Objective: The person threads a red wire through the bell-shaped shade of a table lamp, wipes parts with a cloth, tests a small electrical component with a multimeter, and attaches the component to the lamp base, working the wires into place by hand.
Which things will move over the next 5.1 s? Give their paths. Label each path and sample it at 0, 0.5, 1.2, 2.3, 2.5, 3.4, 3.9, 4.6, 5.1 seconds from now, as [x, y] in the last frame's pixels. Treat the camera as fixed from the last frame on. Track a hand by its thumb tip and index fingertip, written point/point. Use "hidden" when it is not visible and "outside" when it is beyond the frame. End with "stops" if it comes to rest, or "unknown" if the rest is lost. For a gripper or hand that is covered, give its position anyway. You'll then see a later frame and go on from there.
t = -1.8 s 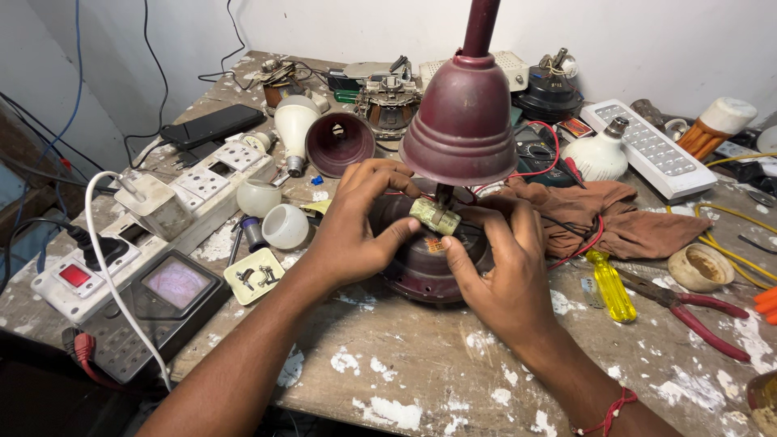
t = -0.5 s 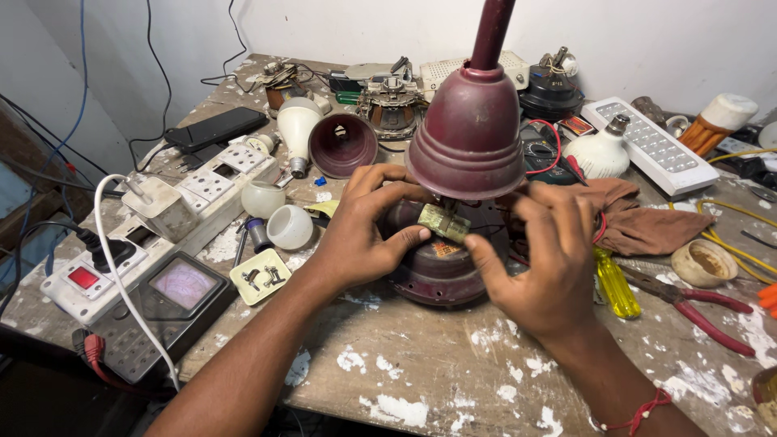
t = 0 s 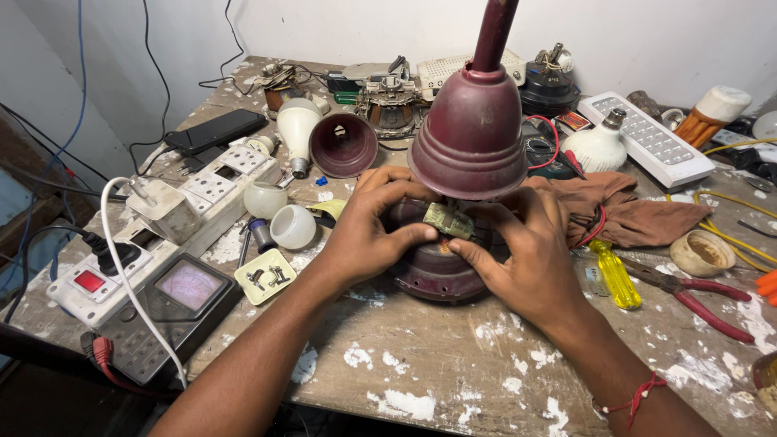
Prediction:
small pale green cylindrical capacitor: [449, 221] [450, 218] [448, 214] [526, 200] [477, 256] [511, 212] [481, 213] [472, 214] [468, 208]
left hand: [434, 238]/[429, 198] [443, 238]/[425, 194] [437, 229]/[428, 188] [381, 169]/[367, 161] [388, 170]/[382, 147] [405, 195]/[399, 180] [419, 224]/[415, 184] [431, 220]/[422, 177] [432, 208]/[428, 175]
right hand: [453, 248]/[474, 209] [455, 245]/[480, 202] [464, 241]/[484, 214] [533, 212]/[548, 204] [497, 261]/[494, 251] [526, 222]/[534, 214] [491, 229]/[511, 215] [472, 236]/[492, 201] [462, 232]/[483, 214]

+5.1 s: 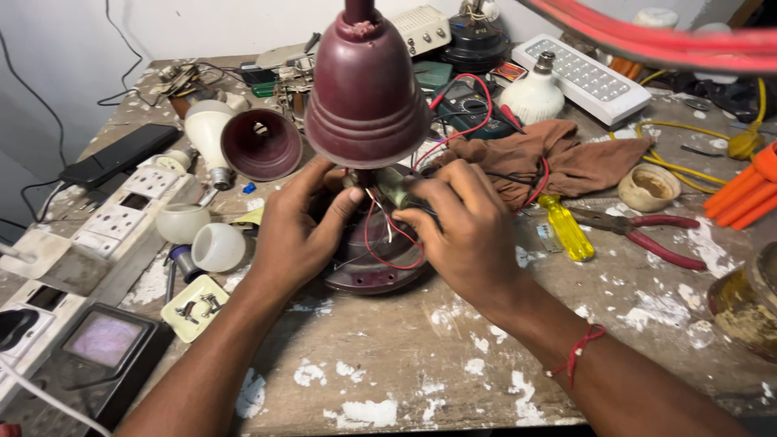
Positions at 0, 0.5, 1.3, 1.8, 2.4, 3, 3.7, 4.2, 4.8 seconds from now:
left hand: [360, 195]/[350, 159] [357, 189]/[344, 149] [348, 193]/[335, 176] [356, 197]/[346, 177] [359, 198]/[354, 175] [359, 197]/[353, 172] [356, 215]/[331, 210] [359, 265]/[350, 250] [338, 236]/[331, 216]
right hand: [397, 215]/[413, 191] [405, 231]/[435, 142] [404, 211]/[418, 193] [402, 207]/[415, 178] [410, 210]/[417, 192] [424, 209]/[435, 195] [485, 178]/[493, 152] [396, 259]/[394, 236] [414, 236]/[414, 221]

